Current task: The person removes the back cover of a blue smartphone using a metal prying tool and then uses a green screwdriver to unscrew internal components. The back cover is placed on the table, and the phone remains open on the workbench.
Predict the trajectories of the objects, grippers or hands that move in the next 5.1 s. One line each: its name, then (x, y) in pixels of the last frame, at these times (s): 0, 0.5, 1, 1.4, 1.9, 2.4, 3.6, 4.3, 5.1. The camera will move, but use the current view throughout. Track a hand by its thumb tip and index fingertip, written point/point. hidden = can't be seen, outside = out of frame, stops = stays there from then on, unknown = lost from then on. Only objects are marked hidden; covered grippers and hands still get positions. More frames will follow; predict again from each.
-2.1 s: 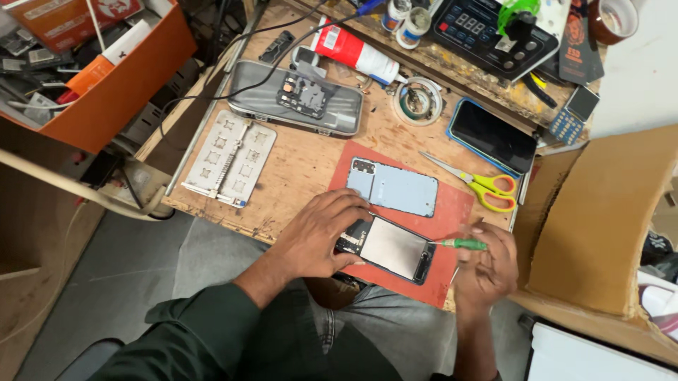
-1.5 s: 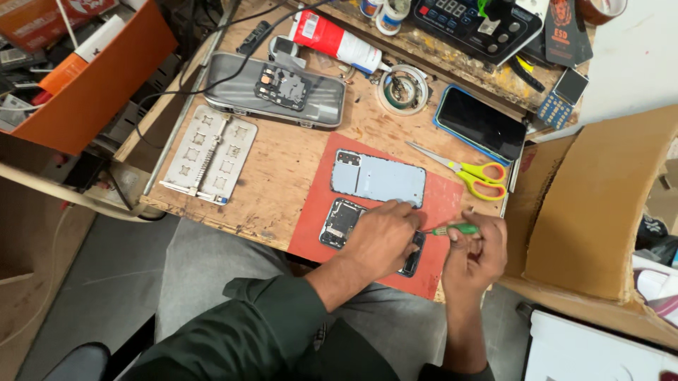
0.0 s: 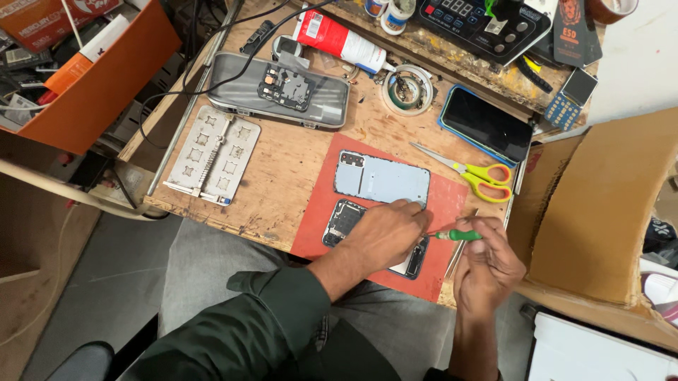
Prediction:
green screwdriver: (456, 235) (459, 231) (460, 234) (498, 234) (477, 230) (469, 240) (473, 237) (459, 242) (479, 237)
left hand: (415, 236)/(421, 224) (409, 237)/(421, 228) (411, 236)/(419, 227) (405, 233)/(418, 210) (400, 214)/(403, 197) (402, 209)/(402, 196) (402, 237)/(406, 222) stops
right hand: (472, 242)/(477, 223) (473, 238)/(481, 219) (466, 235)/(483, 225) (506, 235)/(540, 219) (477, 232)/(529, 215) (469, 240)/(502, 225) (471, 231)/(506, 222) (462, 239)/(473, 231) (460, 230)/(504, 218)

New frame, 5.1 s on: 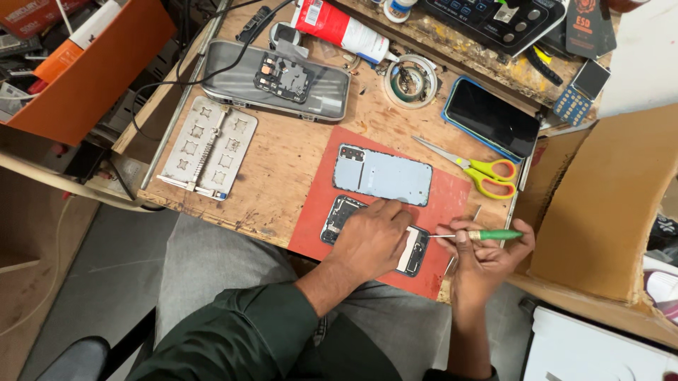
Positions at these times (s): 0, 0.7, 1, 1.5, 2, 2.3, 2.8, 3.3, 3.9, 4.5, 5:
green screwdriver: (482, 235) (486, 242) (485, 243) (466, 238) (467, 234) (462, 241) (460, 242) (465, 244) (466, 238) (469, 232) (466, 242)
left hand: (404, 235)/(406, 221) (404, 234)/(406, 222) (403, 236)/(405, 223) (403, 235)/(409, 221) (405, 236)/(411, 222) (405, 236)/(408, 223) (407, 236)/(409, 223) (407, 237)/(408, 227) (408, 243)/(410, 233) (411, 243)/(426, 227) (419, 248)/(432, 233)
right hand: (462, 228)/(508, 217) (462, 231)/(520, 230) (458, 231)/(510, 232) (457, 233)/(484, 228) (461, 234)/(480, 219) (466, 237)/(471, 233) (462, 238)/(467, 227) (466, 239)/(475, 228) (462, 238)/(482, 228) (468, 238)/(491, 216) (453, 249)/(477, 233)

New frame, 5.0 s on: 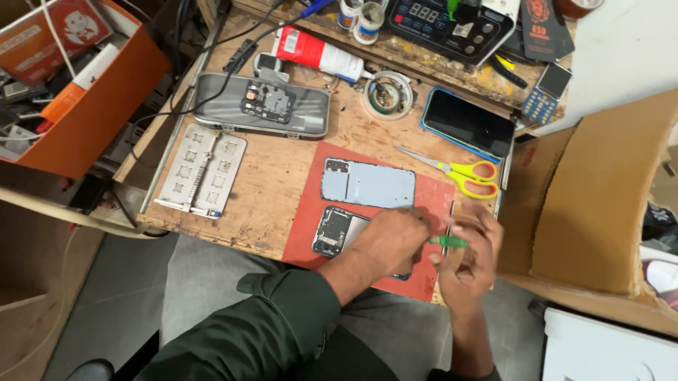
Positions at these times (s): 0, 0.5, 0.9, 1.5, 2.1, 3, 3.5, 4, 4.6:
green screwdriver: (446, 241) (439, 247) (442, 249) (450, 243) (489, 235) (458, 235) (454, 237) stops
left hand: (407, 253)/(418, 237) (407, 250)/(418, 237) (402, 254)/(416, 238) (405, 254)/(418, 238) (406, 250)/(413, 234) (388, 247)/(398, 234) stops
right hand: (435, 249)/(455, 232) (451, 246)/(445, 240) (448, 248)/(446, 236) (446, 239)/(466, 223) (498, 235)/(528, 217) (454, 233)/(491, 222) (447, 236)/(484, 227) (454, 247)/(472, 231) (446, 239)/(470, 232)

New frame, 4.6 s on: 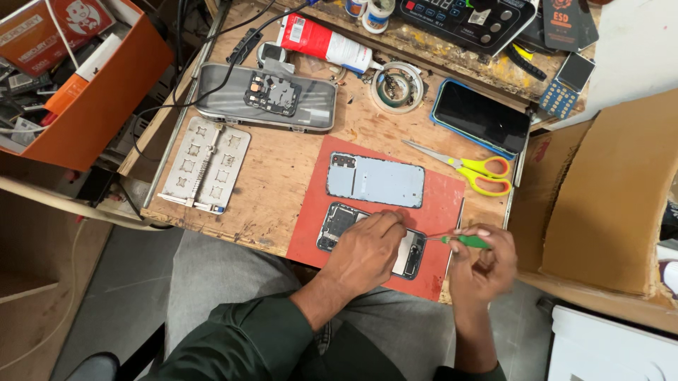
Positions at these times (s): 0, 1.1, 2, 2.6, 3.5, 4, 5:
green screwdriver: (463, 240) (480, 238) (480, 232) (484, 238) (455, 239) (430, 230) (487, 231)
left hand: (395, 242)/(404, 231) (418, 254)/(423, 244) (428, 241)/(426, 232) (409, 204)/(401, 195) (426, 215)/(408, 213) (374, 199)/(388, 162) (392, 213)/(386, 172)
right hand: (457, 238)/(482, 231) (479, 234)/(505, 209) (451, 236)/(515, 212) (452, 231)/(526, 231) (447, 239)/(478, 232) (452, 230)/(470, 224) (470, 233)/(539, 227)

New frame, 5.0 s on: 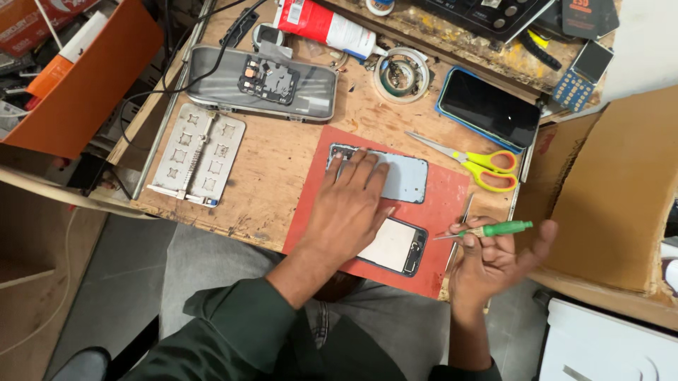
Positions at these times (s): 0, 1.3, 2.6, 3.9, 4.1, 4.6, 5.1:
green screwdriver: (489, 230) (467, 232) (490, 228) (486, 241) (488, 241) (450, 244) (437, 247)
opened smartphone body: (375, 238) (372, 235) (374, 233) (364, 227) (355, 218) stops
left hand: (391, 209)/(387, 166) (416, 237)/(426, 224) (414, 214)/(424, 189) (377, 267)/(387, 224) (374, 255)/(381, 215) (377, 257)/(385, 225) (377, 256)/(385, 223)
right hand: (471, 232)/(543, 228) (451, 241)/(501, 223) (500, 234)/(543, 223) (464, 239)/(536, 229) (467, 237)/(537, 230) (425, 239)/(483, 228) (415, 242)/(466, 231)

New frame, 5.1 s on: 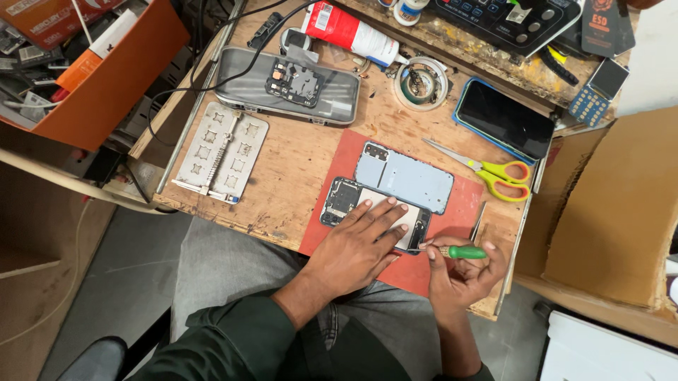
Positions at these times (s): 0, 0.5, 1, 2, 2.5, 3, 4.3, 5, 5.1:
green screwdriver: (456, 252) (435, 255) (436, 252) (440, 252) (442, 253) (438, 259) (462, 252) (460, 255) (456, 257)
left hand: (396, 258)/(404, 227) (393, 257)/(403, 227) (393, 257)/(402, 226) (395, 255)/(403, 227) (402, 256)/(401, 251) (391, 258)/(406, 243) (402, 234)/(406, 231) (409, 241)/(416, 228) (410, 241)/(416, 228)
right hand: (433, 246)/(486, 237) (431, 248)/(446, 242) (440, 250)/(454, 241) (435, 250)/(456, 239) (447, 257)/(454, 238) (424, 266)/(450, 249) (456, 253)/(493, 235) (453, 254)/(485, 239) (449, 254)/(477, 241)

